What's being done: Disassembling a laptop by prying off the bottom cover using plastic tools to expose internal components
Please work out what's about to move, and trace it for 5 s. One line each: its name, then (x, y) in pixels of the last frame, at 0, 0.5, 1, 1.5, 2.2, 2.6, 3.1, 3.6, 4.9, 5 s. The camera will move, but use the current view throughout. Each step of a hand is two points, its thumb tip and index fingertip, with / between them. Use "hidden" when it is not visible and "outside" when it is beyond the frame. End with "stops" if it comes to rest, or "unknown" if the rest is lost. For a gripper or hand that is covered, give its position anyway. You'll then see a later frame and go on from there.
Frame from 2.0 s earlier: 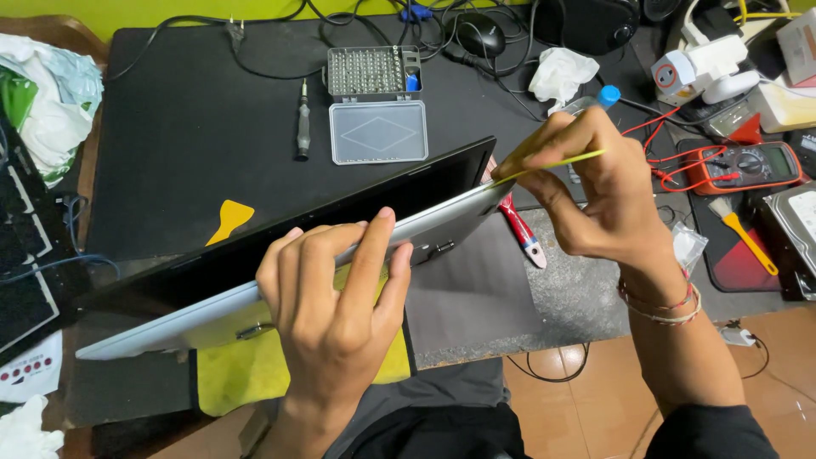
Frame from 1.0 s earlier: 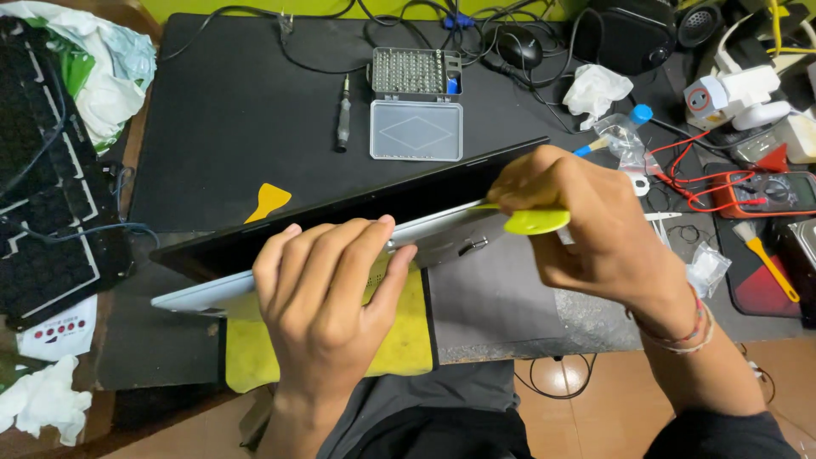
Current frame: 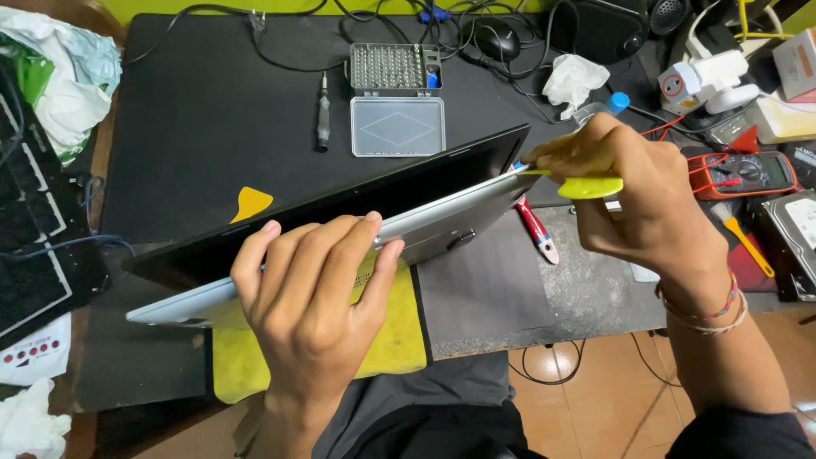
silver laptop: (338, 242) (336, 239) (334, 241) (336, 244) (337, 244) (333, 244) (325, 255) stops
lime-yellow plastic scraper: (578, 184) (556, 170) (541, 155) (571, 207) (569, 207) (530, 211) (479, 176) (522, 206) (443, 205) (425, 230)
left hand: (387, 227)/(377, 225) (390, 224)/(380, 223) (388, 228)/(381, 227) (389, 233)/(383, 233) (389, 232)/(382, 232) (384, 230)/(382, 230) (380, 239)/(377, 235) (378, 237)/(374, 232) (316, 248)/(291, 247) (314, 250)/(289, 247)
right hand: (599, 179)/(559, 161) (540, 165)/(538, 161) (516, 169)/(534, 167) (533, 191)/(548, 193) (529, 194)/(547, 195) (522, 196)/(515, 196) (457, 195)/(470, 195) (508, 204)/(508, 196) (428, 203)/(432, 204) (453, 231)/(408, 212)

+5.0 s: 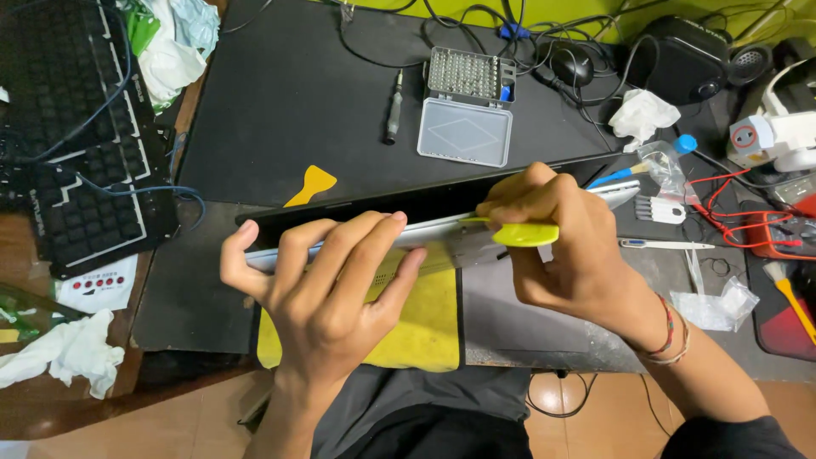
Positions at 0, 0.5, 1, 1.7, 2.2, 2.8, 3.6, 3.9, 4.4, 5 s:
silver laptop: (431, 232) (436, 244) (435, 242) (416, 235) (405, 238) (378, 250) (386, 262) (393, 273) (377, 286) (351, 279)
lime-yellow plastic scraper: (516, 232) (522, 218) (497, 208) (482, 243) (428, 238) (339, 245) (405, 243) (381, 218) (354, 289) (310, 296)
left hand: (417, 231)/(397, 224) (411, 247)/(380, 231) (398, 259)/(343, 245) (356, 252)/(301, 233) (351, 253)/(296, 231) (326, 267)/(260, 244) (337, 274)/(264, 253) (343, 289)/(257, 267) (328, 306)/(238, 284) (288, 304)/(225, 264)
right hand: (540, 239)/(508, 213) (496, 218)/(508, 220) (471, 221)/(476, 218) (472, 223)/(462, 231) (422, 226)/(405, 233) (338, 243)/(336, 228) (400, 243)/(422, 240) (360, 257)/(366, 235) (337, 282)/(340, 284) (327, 276)/(290, 267)

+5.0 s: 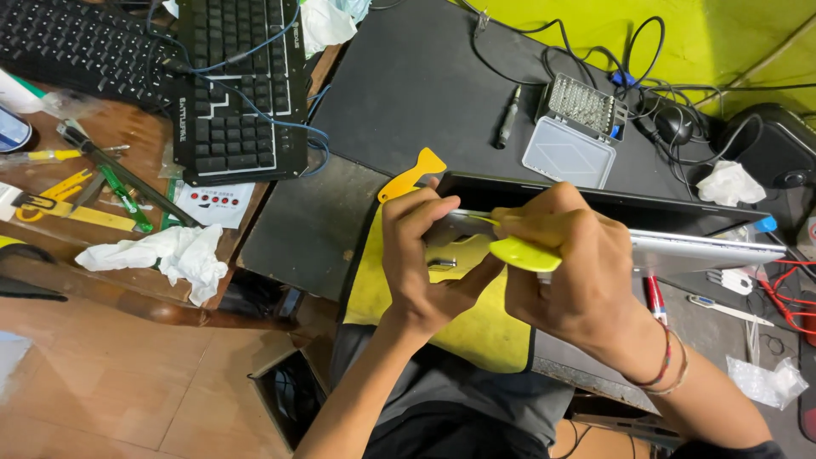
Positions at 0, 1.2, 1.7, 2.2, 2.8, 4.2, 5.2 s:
silver laptop: (587, 240) (585, 242) (586, 257) (589, 248) (626, 234) (513, 269) (527, 269)
lime-yellow plastic scraper: (519, 250) (543, 169) (511, 177) (580, 183) outside (640, 292) (639, 260)
left hand: (501, 251)/(452, 202) (514, 250)/(459, 201) (518, 269)/(466, 216) (514, 250)/(450, 193) (527, 230)/(484, 203) (459, 187)/(436, 153) (599, 219)/(565, 211)
right hand: (534, 236)/(516, 218) (522, 208)/(526, 184) (500, 220)/(541, 216) (546, 215)/(545, 195) outside (626, 283)/(609, 264) (635, 272)/(624, 289)

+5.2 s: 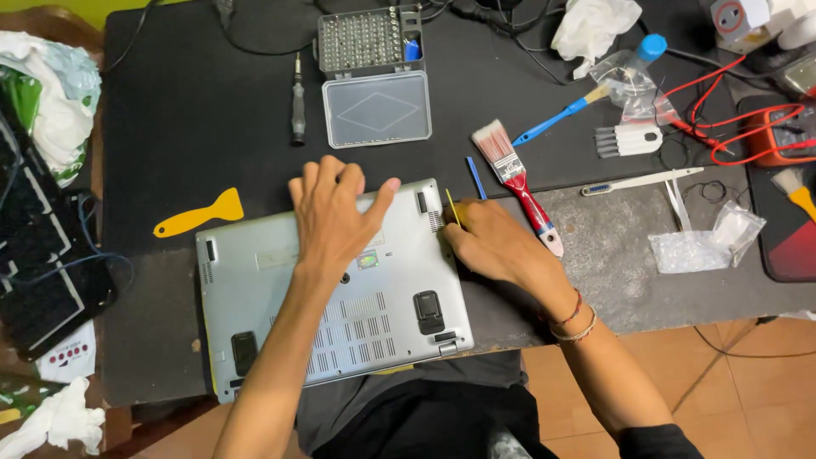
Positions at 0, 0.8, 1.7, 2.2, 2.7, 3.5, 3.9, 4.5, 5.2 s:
silver laptop: (334, 288) (359, 265) (340, 282) (336, 288) (333, 284) stops
lime-yellow plastic scraper: (454, 212) (479, 190) (481, 249) (489, 287) (481, 253) (465, 223) (475, 223) (469, 216) (475, 240)
left hand: (395, 187)/(357, 198) (439, 171)/(418, 185) (449, 190)/(411, 186) (440, 190)/(412, 194) (436, 182)/(407, 186) stops
right hand: (448, 233)/(458, 248) (463, 186)/(465, 168) (461, 252)/(465, 231) (473, 287)/(474, 268) (468, 252)/(470, 235) (461, 226)/(471, 196) (455, 224)/(461, 213) (446, 225)/(455, 212) (457, 257)/(461, 245)

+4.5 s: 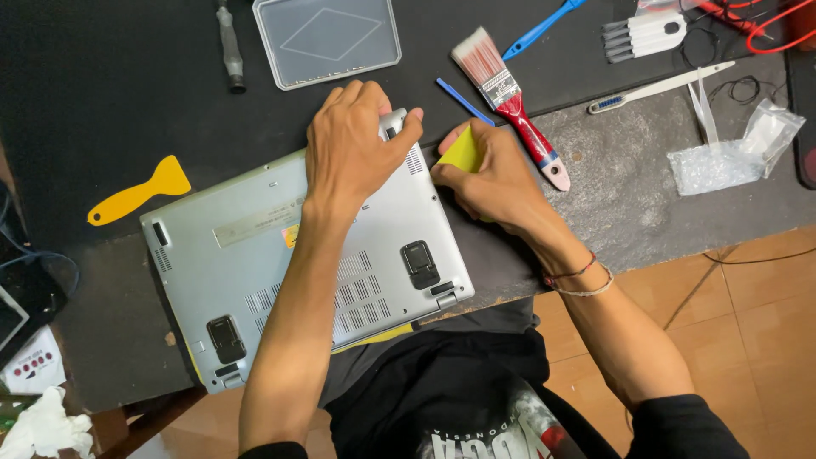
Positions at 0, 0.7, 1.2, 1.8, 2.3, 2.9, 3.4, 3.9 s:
lime-yellow plastic scraper: (462, 154) (471, 183) (473, 189) (490, 214) (491, 215) (492, 211) (475, 189) (487, 206)
left hand: (413, 112)/(380, 121) (414, 112)/(378, 124) (416, 115)/(382, 124) (423, 141)/(382, 116) (433, 158)/(413, 144) (441, 144)/(418, 157) (435, 141)/(414, 155) (433, 144)/(414, 156)
right hand: (434, 169)/(445, 152) (452, 206)/(456, 192) (454, 210)/(456, 197) (463, 227)/(474, 212) (465, 223)/(478, 213) (466, 216)/(478, 203) (450, 199)/(459, 186) (466, 222)/(471, 208)

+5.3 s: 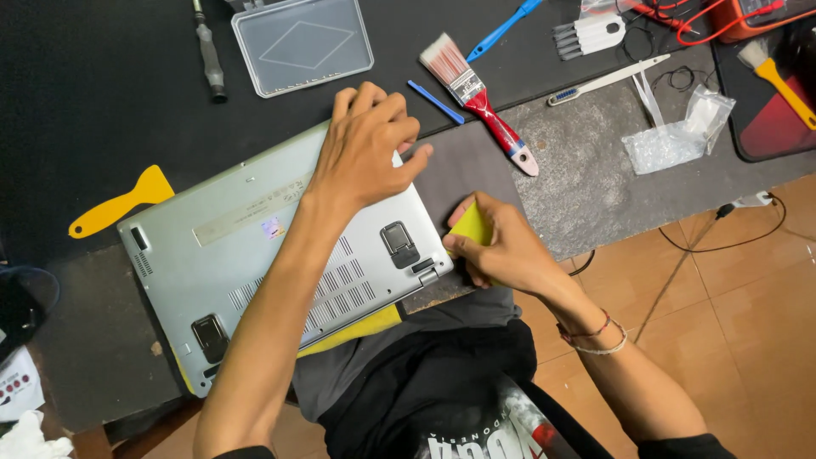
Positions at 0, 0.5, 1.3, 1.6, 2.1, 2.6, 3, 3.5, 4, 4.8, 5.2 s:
silver laptop: (287, 246) (285, 251) (287, 252) (286, 251) (288, 250) (287, 249) (281, 263) (257, 280) (236, 282) (235, 289) (221, 291)
lime-yellow plastic scraper: (472, 228) (485, 248) (492, 260) (489, 266) (483, 284) (484, 282) (483, 253) (398, 199) (374, 221) (410, 223) (419, 232)
left hand: (428, 148)/(394, 157) (457, 237)/(428, 225) (436, 282)/(447, 252) (437, 285)/(449, 251) (440, 283)/(456, 248) (439, 281)/(458, 244) (448, 288)/(439, 250) (171, 323)/(101, 310) (138, 347)/(104, 294) (117, 340)/(96, 285) (68, 360)/(61, 297)
right hand: (444, 238)/(455, 228) (462, 257)/(463, 245) (466, 261)/(474, 246) (462, 266)/(474, 253) (459, 263)/(465, 254) (461, 263)/(469, 252) (453, 249)/(467, 243) (362, 211)/(388, 182) (348, 212)/(366, 203) (387, 174)/(387, 186) (398, 188)/(397, 197)

